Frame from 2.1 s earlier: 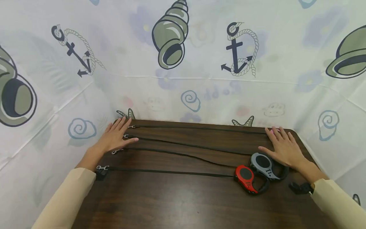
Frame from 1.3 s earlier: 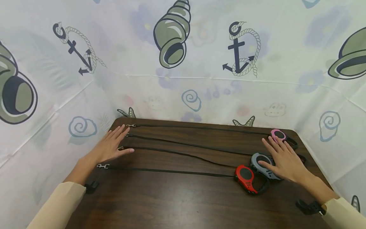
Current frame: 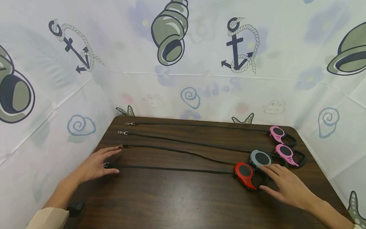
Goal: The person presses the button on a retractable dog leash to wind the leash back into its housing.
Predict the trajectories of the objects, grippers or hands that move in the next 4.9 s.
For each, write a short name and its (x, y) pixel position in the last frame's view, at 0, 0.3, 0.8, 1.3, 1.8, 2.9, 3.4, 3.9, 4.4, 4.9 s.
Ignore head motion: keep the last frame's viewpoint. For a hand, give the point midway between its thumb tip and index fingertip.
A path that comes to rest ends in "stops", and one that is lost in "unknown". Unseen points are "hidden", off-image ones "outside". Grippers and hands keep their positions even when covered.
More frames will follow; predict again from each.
red retractable dog leash: (246, 175) (246, 175) (246, 175) (246, 175) (246, 174) (246, 174) (247, 173) (249, 169) (253, 164) (262, 154)
left hand: (116, 161) (113, 164) (110, 165) (107, 166) (106, 166) (107, 165) (106, 161) (107, 157) (109, 153) (114, 145)
right hand: (253, 176) (251, 181) (248, 184) (246, 184) (243, 184) (242, 182) (244, 178) (248, 169) (253, 160) (263, 146)

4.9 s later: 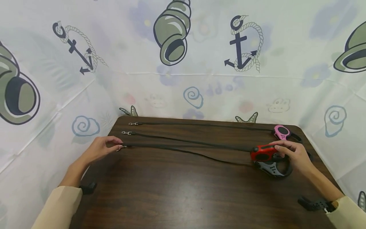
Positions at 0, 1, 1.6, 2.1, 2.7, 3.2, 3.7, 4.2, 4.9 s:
red retractable dog leash: (267, 154) (273, 141) (273, 140) (271, 140) (266, 139) (259, 141) (253, 142) (246, 144) (237, 147)
left hand: (118, 146) (126, 130) (125, 129) (126, 130) (129, 130) (135, 130) (141, 131) (146, 133) (154, 137)
right hand: (268, 146) (278, 132) (277, 131) (271, 133) (264, 132) (258, 135) (252, 136) (246, 138) (236, 141)

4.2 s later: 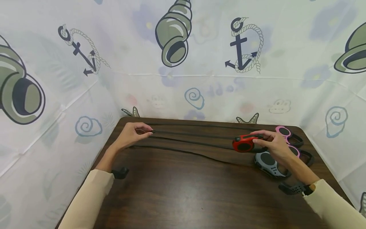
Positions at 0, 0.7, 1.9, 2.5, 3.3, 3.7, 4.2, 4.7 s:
red retractable dog leash: (247, 144) (238, 148) (223, 151) (216, 152) (210, 153) (209, 153) (209, 154) (208, 157)
left hand: (147, 133) (156, 137) (167, 144) (174, 146) (183, 149) (186, 150) (189, 151) (189, 154)
right hand: (247, 138) (237, 141) (222, 145) (215, 145) (210, 146) (209, 147) (209, 148) (208, 150)

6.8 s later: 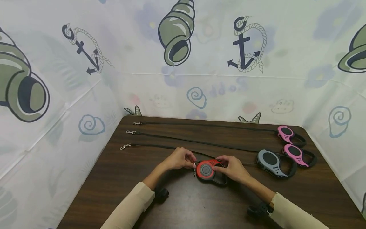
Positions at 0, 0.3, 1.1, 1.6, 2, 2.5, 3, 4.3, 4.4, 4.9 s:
left hand: (191, 165) (190, 166) (187, 163) (179, 156) (169, 154) (158, 149) (146, 146) (130, 145) stops
right hand: (210, 164) (209, 164) (216, 160) (225, 161) (235, 162) (250, 162) (264, 164) (271, 169) stops

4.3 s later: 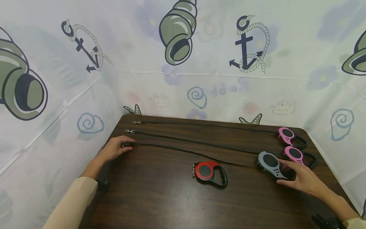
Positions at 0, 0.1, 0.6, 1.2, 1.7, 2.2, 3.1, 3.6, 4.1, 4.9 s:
gray retractable dog leash: (273, 165) (273, 165) (273, 165) (272, 164) (272, 165) (272, 164) (274, 162) (278, 161) (279, 156) (280, 162)
right hand: (271, 171) (271, 171) (270, 172) (270, 172) (270, 172) (270, 172) (271, 168) (273, 164) (277, 156) (281, 153)

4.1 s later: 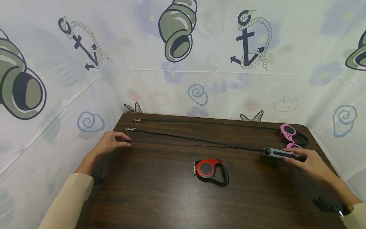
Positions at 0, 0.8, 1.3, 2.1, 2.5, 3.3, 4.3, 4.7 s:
gray retractable dog leash: (281, 155) (283, 160) (284, 159) (285, 157) (281, 159) (274, 156) (262, 153) (254, 151)
left hand: (126, 143) (124, 143) (124, 143) (124, 143) (125, 142) (128, 142) (136, 141) (138, 142)
right hand: (279, 154) (283, 151) (285, 149) (287, 148) (282, 151) (275, 149) (262, 147) (256, 146)

